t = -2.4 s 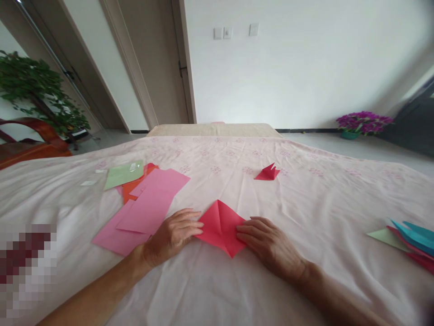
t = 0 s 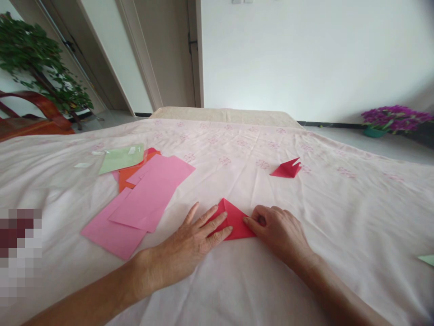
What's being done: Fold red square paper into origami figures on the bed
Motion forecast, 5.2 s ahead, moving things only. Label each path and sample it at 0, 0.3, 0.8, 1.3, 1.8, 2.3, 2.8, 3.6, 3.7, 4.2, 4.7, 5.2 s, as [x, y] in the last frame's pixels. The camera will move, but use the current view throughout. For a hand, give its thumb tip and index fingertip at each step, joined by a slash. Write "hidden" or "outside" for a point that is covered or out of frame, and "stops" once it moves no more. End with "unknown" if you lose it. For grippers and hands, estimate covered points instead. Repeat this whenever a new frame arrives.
red square paper: [228, 223] [228, 219] [226, 219] [225, 227] [226, 227] [238, 252] [227, 236] [237, 244] [237, 243] [237, 225] stops
left hand: [199, 238]/[233, 231] [213, 243]/[233, 231] [205, 252]/[224, 237] [161, 264]/[196, 247] [197, 236]/[201, 214] [214, 308]/[234, 255] [232, 295]/[232, 240] [209, 238]/[223, 241] [209, 238]/[222, 240] [212, 226]/[206, 235] [210, 223]/[204, 233] [209, 220]/[205, 229]
right hand: [248, 218]/[258, 226] [245, 232]/[240, 235] [233, 235]/[237, 235] [263, 229]/[263, 229] [261, 230]/[260, 210] [271, 240]/[258, 246] [283, 285]/[244, 256] [271, 245]/[248, 240] [272, 251]/[249, 246] [264, 237]/[271, 252] [263, 235]/[272, 248] [261, 231]/[271, 243]

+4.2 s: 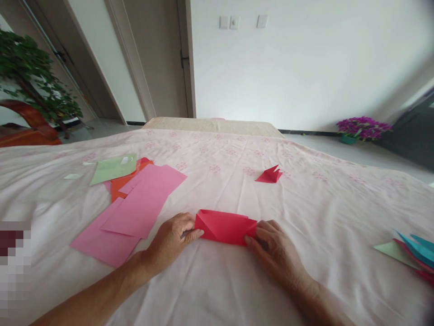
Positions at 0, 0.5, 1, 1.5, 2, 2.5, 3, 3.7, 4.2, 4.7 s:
left hand: [202, 230]/[197, 239] [200, 227]/[194, 236] [199, 225]/[196, 233] [198, 224]/[196, 233] [198, 223]/[195, 231] [198, 224]/[197, 230] [196, 223]/[198, 228] [202, 239]/[229, 237] [210, 259]/[229, 240] [194, 264]/[216, 241]
right hand: [247, 237]/[254, 250] [247, 235]/[255, 246] [246, 232]/[254, 243] [246, 229]/[254, 240] [248, 228]/[255, 239] [246, 228]/[254, 239] [246, 227]/[253, 236] [248, 226]/[256, 233] [234, 226]/[232, 206] [237, 223]/[238, 203]

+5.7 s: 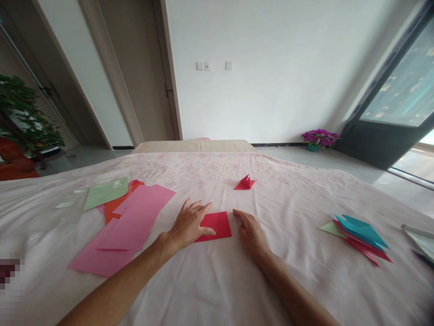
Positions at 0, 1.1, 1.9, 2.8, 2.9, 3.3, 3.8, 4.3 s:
red square paper: [214, 225] [212, 242] [212, 241] [210, 229] stops
left hand: [215, 231]/[213, 205] [190, 238]/[196, 248] [190, 247]/[196, 248] [195, 231]/[188, 238] [195, 232]/[188, 238] [194, 231]/[188, 238] [192, 230]/[187, 238] [190, 229]/[200, 218]
right hand: [245, 229]/[233, 212] [226, 239]/[220, 246] [233, 241]/[222, 239] [225, 224]/[232, 231] [225, 224]/[231, 231] [225, 222]/[233, 229] [224, 222]/[233, 230] [225, 223]/[232, 224]

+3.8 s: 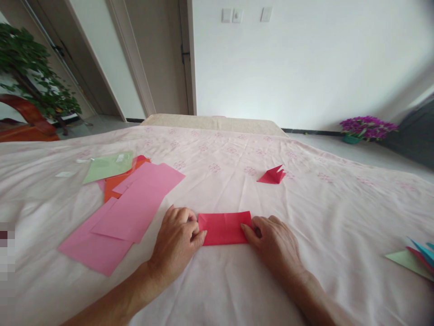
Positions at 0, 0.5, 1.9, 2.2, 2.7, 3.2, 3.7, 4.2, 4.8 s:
red square paper: [224, 228] [226, 228] [227, 228] [229, 226] [222, 276] [228, 281] [219, 263] [218, 259] [218, 251]
left hand: [202, 229]/[195, 240] [201, 229]/[214, 218] [167, 254]/[178, 230] [199, 250]/[198, 225] [170, 291]/[188, 291] [191, 287]/[213, 265] [200, 250]/[209, 225] [201, 240]/[204, 216] [196, 236]/[202, 222]
right hand: [245, 226]/[258, 238] [246, 226]/[256, 229] [264, 224]/[269, 216] [253, 233]/[255, 215] outside outside/[219, 325] outside [256, 319]/[241, 310] [295, 206]/[294, 200]

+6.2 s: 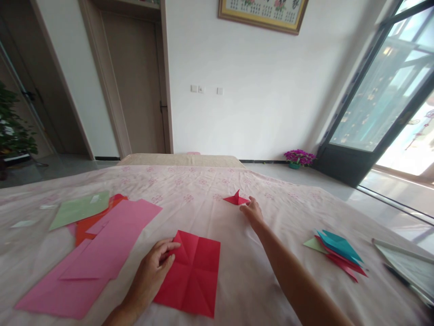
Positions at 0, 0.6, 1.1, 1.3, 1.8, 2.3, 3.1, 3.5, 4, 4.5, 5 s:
red square paper: [192, 270] [189, 275] [184, 283] [186, 286] [196, 272] [198, 272] [195, 266] stops
left hand: [173, 254]/[179, 246] [176, 259]/[183, 246] [174, 247]/[183, 232] [159, 291]/[178, 270] [175, 282]/[193, 263] [150, 315]/[175, 290] [141, 311]/[164, 298] [143, 307]/[161, 298] [149, 302]/[162, 298] [155, 300]/[161, 299] [159, 294]/[161, 299]
right hand: [242, 204]/[245, 201] [234, 269]/[217, 239] [222, 275]/[207, 270] [230, 301]/[201, 280] [212, 291]/[203, 285] [202, 306]/[198, 311] [208, 285]/[202, 295] [205, 274]/[213, 289] [207, 272]/[214, 284] stops

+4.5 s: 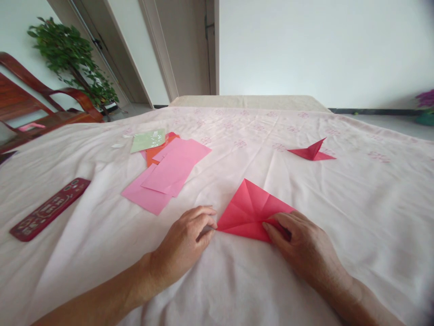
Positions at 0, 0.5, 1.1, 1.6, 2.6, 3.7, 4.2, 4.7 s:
left hand: [211, 228]/[217, 230] [215, 225]/[217, 230] [216, 224]/[217, 230] [215, 224]/[216, 225] [224, 269]/[228, 228] [216, 263]/[219, 233] [210, 256]/[216, 232] [221, 263]/[222, 233]
right hand: [267, 223]/[274, 235] [268, 224]/[275, 236] [267, 223]/[273, 233] [267, 223]/[274, 234] [269, 226]/[264, 214] [227, 229]/[226, 234] [230, 225]/[232, 232] [229, 224]/[232, 231]

